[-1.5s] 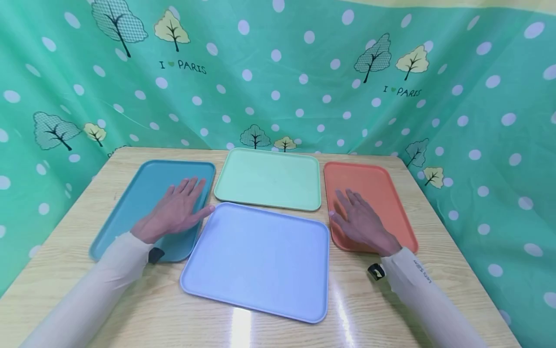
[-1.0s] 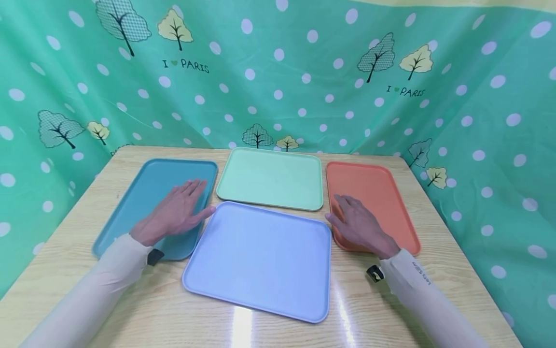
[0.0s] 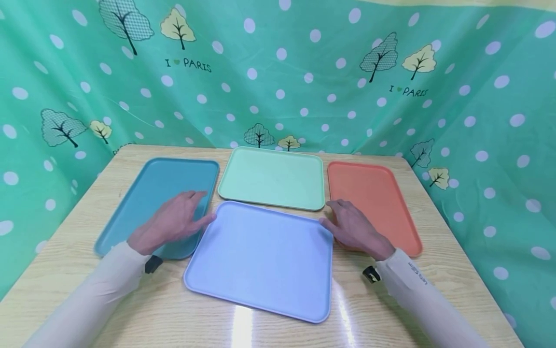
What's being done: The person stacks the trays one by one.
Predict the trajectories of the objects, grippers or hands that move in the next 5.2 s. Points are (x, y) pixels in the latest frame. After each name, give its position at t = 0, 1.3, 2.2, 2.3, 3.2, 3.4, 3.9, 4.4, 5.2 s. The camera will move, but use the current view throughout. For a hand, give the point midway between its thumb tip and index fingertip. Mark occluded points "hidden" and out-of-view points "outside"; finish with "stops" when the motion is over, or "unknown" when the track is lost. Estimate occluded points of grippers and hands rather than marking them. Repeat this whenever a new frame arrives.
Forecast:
left hand: (204, 204) (194, 229) (184, 259) (182, 261) (180, 271) (179, 272) (179, 274) (179, 272) (183, 257)
right hand: (322, 213) (314, 216) (312, 218) (311, 218) (308, 222) (307, 222) (310, 220) (311, 220) (316, 222)

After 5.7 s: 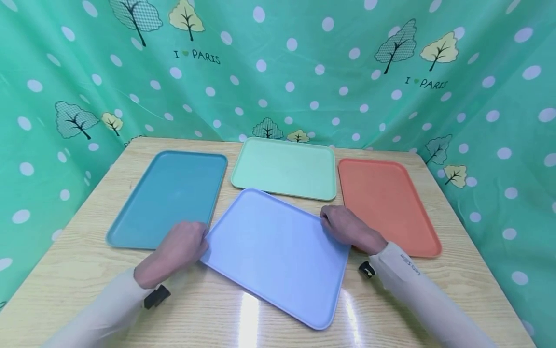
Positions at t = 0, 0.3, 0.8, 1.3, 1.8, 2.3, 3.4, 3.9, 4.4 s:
left hand: (195, 244) (196, 240) (206, 230) (212, 215) (220, 205) (224, 200) (235, 193) stops
right hand: (320, 221) (318, 223) (316, 222) (319, 223) (323, 229) (326, 236) (328, 254) (327, 259) (327, 264)

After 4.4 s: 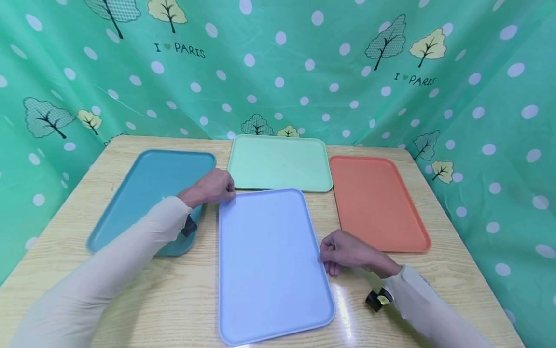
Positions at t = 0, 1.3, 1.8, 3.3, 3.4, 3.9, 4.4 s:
left hand: (227, 197) (230, 195) (231, 195) (226, 184) (224, 181) (227, 165) (223, 155)
right hand: (319, 264) (318, 268) (317, 268) (324, 247) (328, 240) (327, 214) (324, 199)

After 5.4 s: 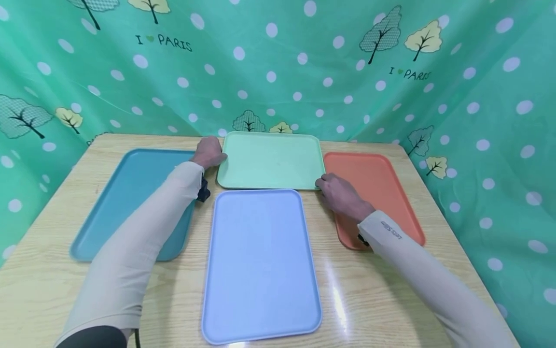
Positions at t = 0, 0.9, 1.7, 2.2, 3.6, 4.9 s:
mint green tray: (271, 160) (270, 160) (270, 161) (271, 166) (267, 193) (264, 214)
left hand: (214, 155) (212, 155) (207, 152) (206, 154) (204, 175) (202, 189)
right hand: (318, 192) (317, 187) (321, 195) (324, 207) (320, 244) (313, 274)

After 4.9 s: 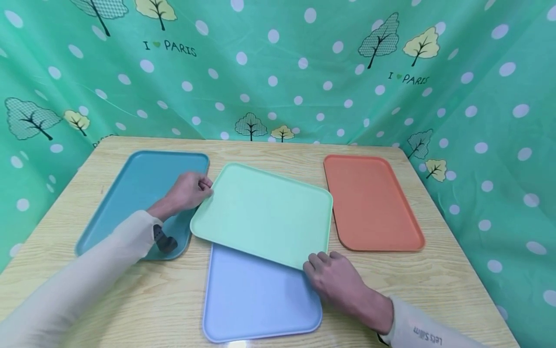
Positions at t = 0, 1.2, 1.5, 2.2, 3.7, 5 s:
mint green tray: (266, 214) (264, 222) (265, 222) (263, 224) (265, 225) (265, 241)
left hand: (205, 190) (205, 196) (203, 199) (196, 208) (192, 220) (193, 212)
right hand: (313, 273) (303, 289) (302, 280) (312, 218) (314, 195) (322, 219)

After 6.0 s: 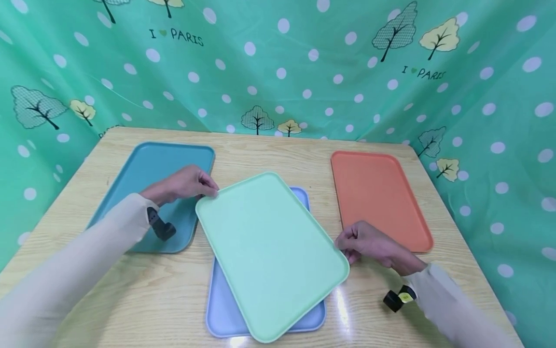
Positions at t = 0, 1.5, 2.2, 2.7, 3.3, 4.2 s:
mint green tray: (270, 249) (260, 257) stops
left hand: (212, 194) (233, 186) (240, 186) (242, 185) (244, 184) (307, 194)
right hand: (335, 251) (315, 296) (316, 302) (318, 300) (324, 293) (390, 219)

